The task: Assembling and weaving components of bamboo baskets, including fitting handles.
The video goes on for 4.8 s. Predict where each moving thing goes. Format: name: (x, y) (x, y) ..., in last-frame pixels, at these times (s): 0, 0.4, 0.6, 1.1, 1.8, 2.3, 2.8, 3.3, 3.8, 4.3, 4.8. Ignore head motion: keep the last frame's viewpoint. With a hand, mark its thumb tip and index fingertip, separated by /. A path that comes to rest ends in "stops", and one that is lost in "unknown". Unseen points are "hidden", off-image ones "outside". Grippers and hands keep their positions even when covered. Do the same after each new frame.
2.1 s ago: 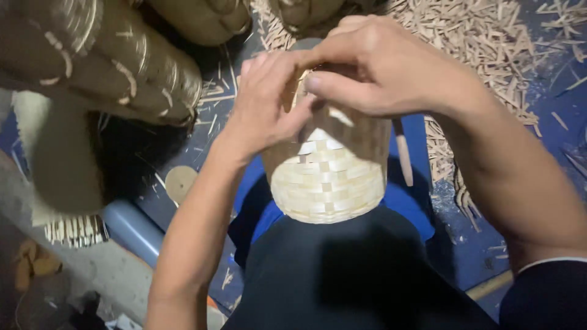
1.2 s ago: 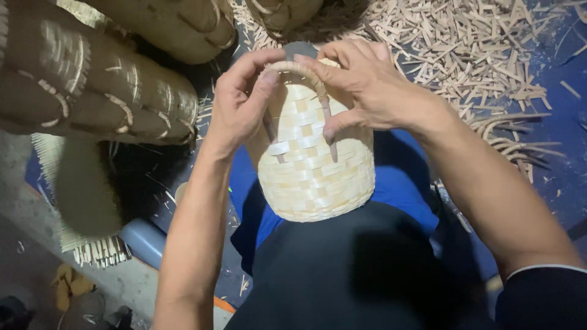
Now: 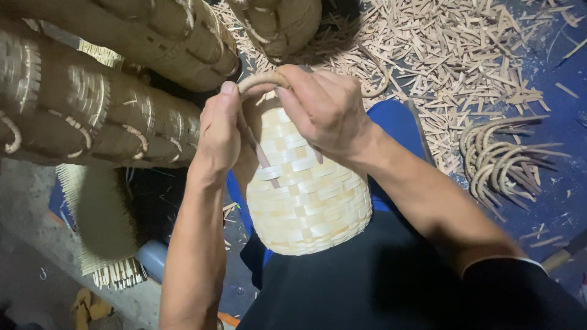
woven bamboo basket: (305, 174) (308, 169) (311, 176) (310, 161) (306, 192) (300, 105) (271, 123) (255, 119) (295, 161) (298, 128) (321, 116)
U-shaped wrapped handle: (264, 81) (278, 81) (284, 86) (292, 84) hidden hidden hidden (270, 44) (291, 96) (236, 87) (249, 158)
left hand: (228, 84)/(273, 83) (242, 81)/(268, 83) (249, 87)/(253, 110) (261, 76)/(272, 90) (281, 150)/(246, 118) (316, 125)/(304, 103) (291, 192)/(251, 145) (269, 180)/(209, 126) (282, 152)/(220, 100) (227, 115)/(218, 96) (263, 155)/(235, 120)
right hand: (283, 87)/(284, 71) (297, 100)/(300, 81) (298, 96)/(305, 81) (305, 105)/(328, 109) unknown

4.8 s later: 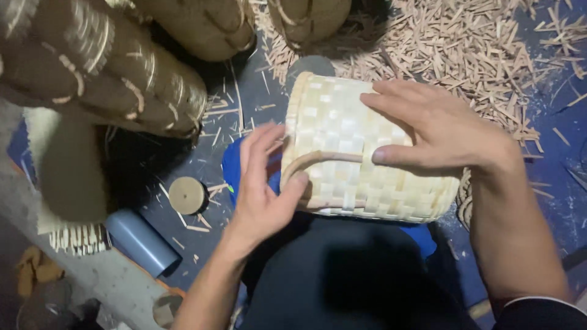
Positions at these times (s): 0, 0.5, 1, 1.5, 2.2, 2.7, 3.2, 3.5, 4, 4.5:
woven bamboo basket: (367, 151) (354, 156) (353, 161) (347, 156) (337, 157) (357, 167) (358, 164) (348, 161) (351, 146) (250, 167)
U-shaped wrapped handle: (289, 174) (290, 178) (276, 187) (270, 164) (267, 178) (279, 156) (280, 155) (284, 171) (270, 167) hidden
left hand: (304, 175)/(283, 134) (317, 173)/(303, 164) (305, 151)/(295, 151) (313, 195)/(303, 175) (304, 214)/(292, 200) (314, 197)/(303, 180) (320, 198)/(310, 183) (307, 208)/(259, 143) (283, 194)/(265, 153) (179, 160)/(179, 144)
right hand: (379, 158)/(371, 95) (359, 168)/(350, 106) (403, 130)/(390, 92) (376, 132)/(372, 92) (381, 133)/(371, 98) (392, 126)/(374, 112) (384, 129)/(371, 113) (396, 137)/(377, 116) (450, 92)/(431, 94) (388, 115)/(385, 101)

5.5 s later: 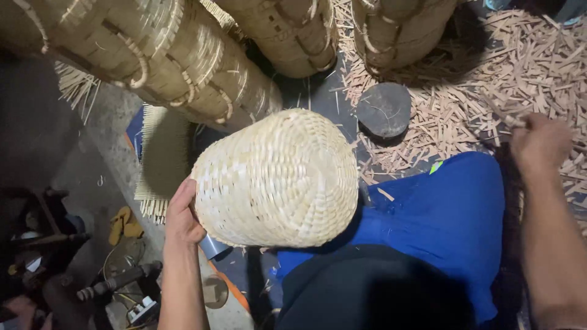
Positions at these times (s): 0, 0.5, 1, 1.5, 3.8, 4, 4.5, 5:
woven bamboo basket: (273, 182) (286, 191) (279, 188) (294, 185) (385, 205) (383, 207) (385, 210) (389, 206)
U-shaped wrapped handle: (518, 121) (396, 159) (367, 190) (379, 200) (564, 136) (436, 127) (422, 126) (416, 125)
left hand: (194, 181)/(204, 169) (205, 176)/(213, 156) (195, 157)/(200, 159) (226, 150)/(229, 148) (369, 158)/(359, 145) (371, 160)/(363, 142) (382, 184)/(364, 141) (384, 190)/(366, 136)
right hand: (519, 131)/(524, 127) (383, 178)/(382, 144) (341, 241)/(351, 165) (347, 243)/(371, 210) (568, 135)/(559, 132) (460, 133)/(463, 131) (424, 126)/(412, 114) (409, 132)/(401, 117)

